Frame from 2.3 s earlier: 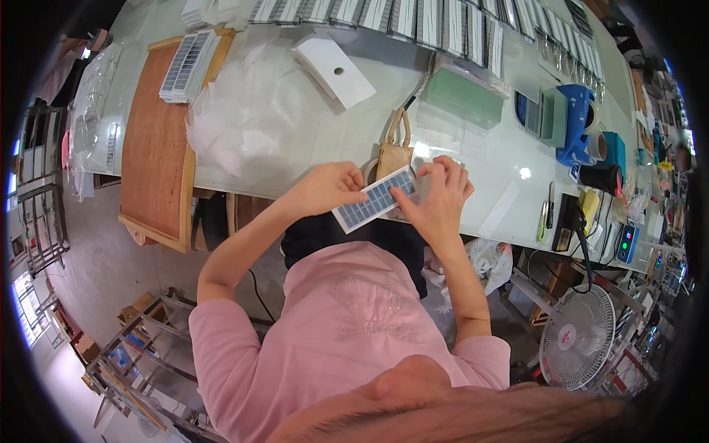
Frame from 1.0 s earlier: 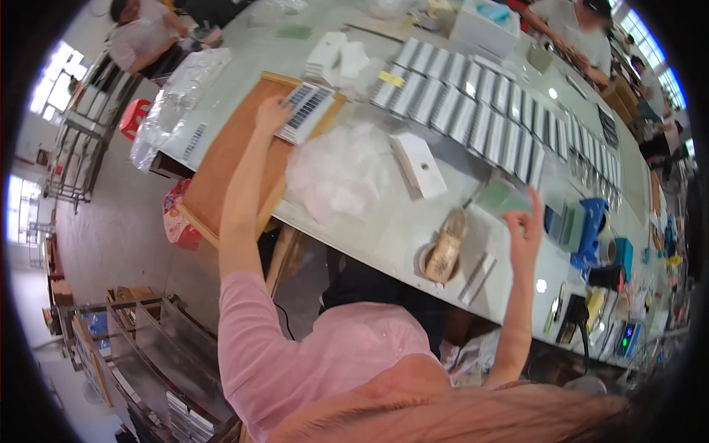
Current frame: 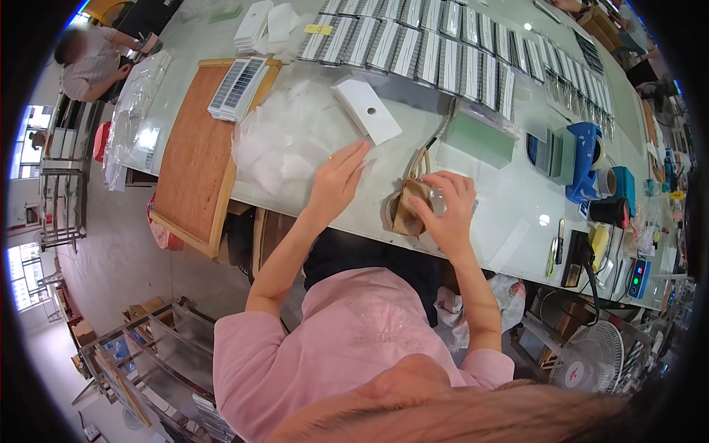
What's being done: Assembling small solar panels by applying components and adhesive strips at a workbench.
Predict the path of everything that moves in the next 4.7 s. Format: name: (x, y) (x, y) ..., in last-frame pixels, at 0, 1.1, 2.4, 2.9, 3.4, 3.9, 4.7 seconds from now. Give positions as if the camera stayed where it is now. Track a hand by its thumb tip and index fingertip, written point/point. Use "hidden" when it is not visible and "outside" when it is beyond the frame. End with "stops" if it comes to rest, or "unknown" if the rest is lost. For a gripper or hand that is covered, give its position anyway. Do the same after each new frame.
translucent adhesive film: (357, 158) (382, 238) (358, 281) (409, 217) stops
grey and white solar cell strip: (449, 233) (449, 233) (449, 233) (449, 233) (449, 233) (449, 233) (459, 222)
left hand: (363, 165)/(370, 148) (376, 234)/(393, 224) (326, 157)/(326, 146) (376, 241)/(389, 243) (387, 245)/(395, 242) (387, 246)/(395, 241) (386, 257)/(392, 253)
right hand: (417, 199)/(428, 177) (399, 230)/(393, 217) (387, 286)/(388, 283) (429, 192)/(432, 188) (432, 184)/(440, 183) (429, 183)/(439, 179) (464, 219)/(478, 199)

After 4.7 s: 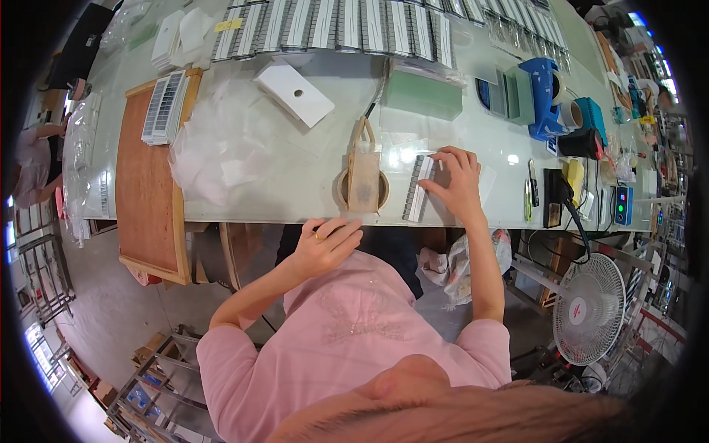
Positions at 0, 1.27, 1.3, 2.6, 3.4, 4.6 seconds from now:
grey and white solar cell strip: (418, 188) (362, 182) stops
left hand: (352, 239)/(356, 234) (353, 245)/(353, 241) (353, 245)/(353, 241) (346, 241)/(351, 238) (326, 130)/(312, 113) (311, 117)/(310, 115)
right hand: (425, 181)/(436, 157) (373, 163)/(379, 146) (373, 163)/(379, 146) (369, 165)/(378, 148) (370, 164)/(377, 158) (317, 99)/(329, 100)

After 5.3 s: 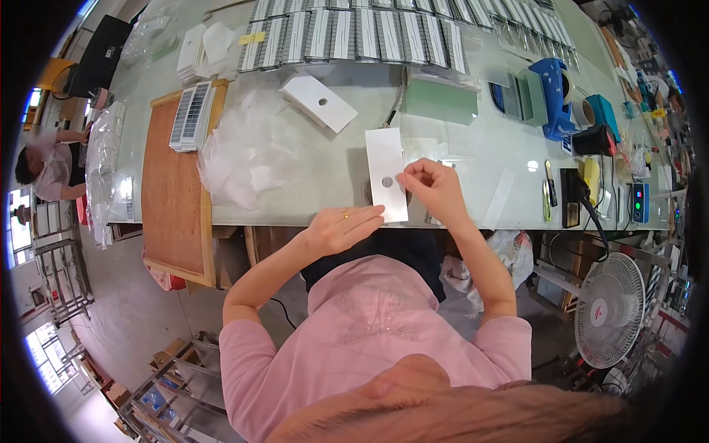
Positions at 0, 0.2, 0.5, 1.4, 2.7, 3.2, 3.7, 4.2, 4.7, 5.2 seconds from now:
clear glass plate: hidden hidden hidden hidden (387, 195) (388, 195) (390, 202) (389, 202) (388, 202) (378, 206)
grey and white solar cell strip: hidden hidden hidden hidden (388, 195) (388, 195) (390, 202) (389, 202) (388, 202) (378, 206)
white backing sheet with round hole: (387, 176) (389, 189) (389, 188) (389, 186) (387, 195) (388, 195) (390, 202) (389, 228) (388, 202) (378, 206)
left hand: (368, 222)/(376, 215) (367, 230)/(373, 227) (366, 228)/(372, 227) (371, 219)/(377, 210) (373, 193)/(387, 188) (373, 193)/(387, 188) (377, 193)/(390, 193) (342, 217)/(349, 212) (358, 208)/(352, 192) (355, 213)/(356, 206)
right hand: (400, 176)/(402, 179) (403, 190)/(410, 192) (402, 189)/(411, 196) (393, 225)/(396, 209) (401, 196)/(401, 197) (402, 196)/(403, 198) (407, 170)/(408, 167) (425, 241)/(432, 238) (413, 197)/(427, 189) (404, 198)/(416, 177)

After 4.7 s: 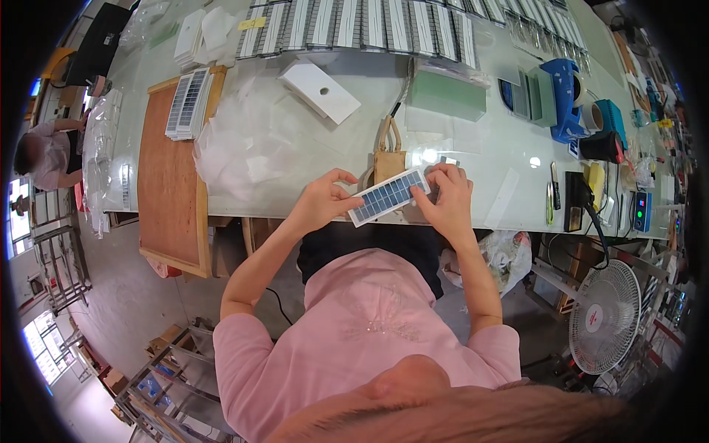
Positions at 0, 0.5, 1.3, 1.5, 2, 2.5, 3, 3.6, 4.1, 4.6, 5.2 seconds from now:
clear glass plate: (389, 197) (379, 201) (178, 101) stops
grey and white solar cell strip: (389, 197) (379, 201) (178, 101) stops
white backing sheet with round hole: (389, 197) (379, 201) (178, 101) stops
clear glass plate: hidden hidden hidden hidden (452, 72) (395, 178) (384, 181) (384, 181) (384, 181) (381, 176) (409, 224)
translucent adhesive film: hidden hidden hidden hidden hidden (285, 159) (385, 201) (390, 180) (390, 179) (383, 178) (398, 228)
left hand: (358, 201)/(352, 184) (354, 206)/(355, 198) (177, 113)/(178, 108) (176, 113)/(174, 107) (296, 155)/(301, 147) (290, 149)/(288, 145) (377, 218)/(367, 186) (374, 220)/(375, 217) (376, 216)/(375, 211) (357, 210)/(355, 208) (376, 248)/(376, 247)
right hand: (414, 192)/(429, 185) (406, 194)/(419, 173) (433, 155)/(443, 142) (443, 129)/(454, 116) (477, 83)/(478, 79) (400, 171)/(411, 134) (397, 180)/(403, 175) (404, 155)/(413, 153) (404, 152)/(412, 150) (399, 172)/(405, 146) (423, 212)/(422, 208)

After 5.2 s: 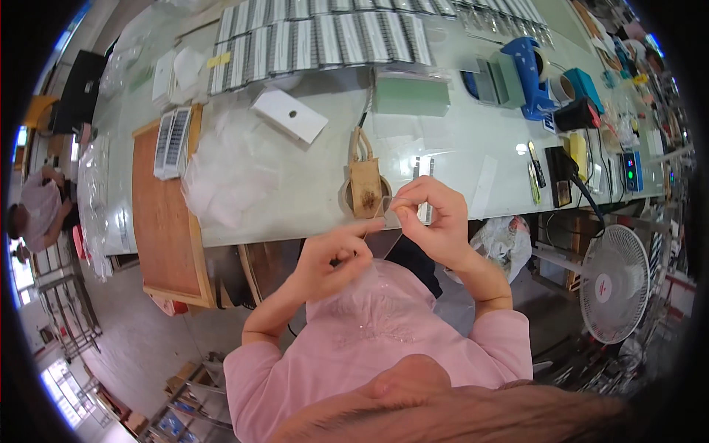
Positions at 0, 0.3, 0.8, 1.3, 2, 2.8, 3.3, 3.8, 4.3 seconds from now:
clear glass plate: (382, 225) (389, 230) (378, 242) (375, 254) (387, 246) (392, 234) (389, 228) (388, 216) (368, 193)
translucent adhesive film: (379, 233) (376, 256) (367, 244) (345, 233) (362, 226) (370, 231) (366, 256) (368, 279) (312, 212)
left hand: (362, 255)/(361, 254) (372, 255)/(372, 251) (357, 232)/(368, 223) (351, 200)/(345, 204) (356, 201)/(359, 208) (359, 217)/(355, 223) (365, 236)/(363, 230) (370, 257)/(370, 249) (295, 187)/(297, 184)
right hand: (400, 213)/(398, 209) (396, 224)/(394, 218) (388, 253)/(381, 242) (378, 276)/(371, 257) (402, 262)/(418, 253) (412, 242)/(434, 231) (413, 217)/(427, 191) (410, 198)/(402, 181) (390, 211)/(392, 207)

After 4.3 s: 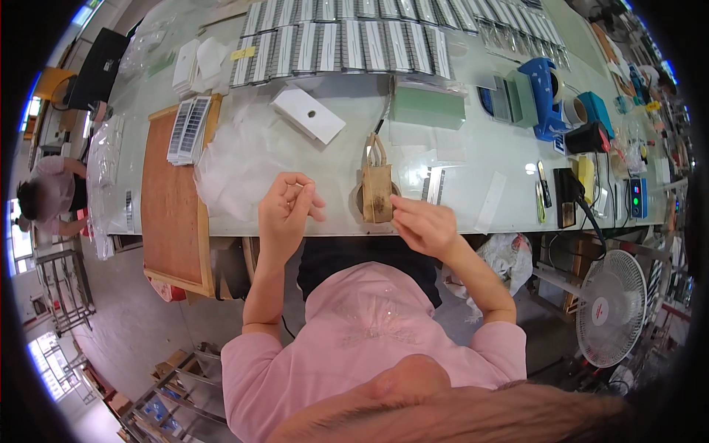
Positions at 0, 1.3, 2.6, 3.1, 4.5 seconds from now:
translucent adhesive film: (321, 210) (381, 209) (381, 197) (379, 195) hidden
grey and white solar cell strip: (433, 188) (433, 188) (433, 188) (428, 195) (374, 192)
left hand: (307, 185)/(309, 182) (352, 240)/(366, 235) (367, 237)/(369, 233) (363, 238)/(368, 232) (380, 269)/(387, 252)
right hand: (397, 217)/(400, 212) (386, 186)/(395, 183) (387, 172)/(396, 155) (436, 195)/(445, 166) (394, 183)/(397, 150)

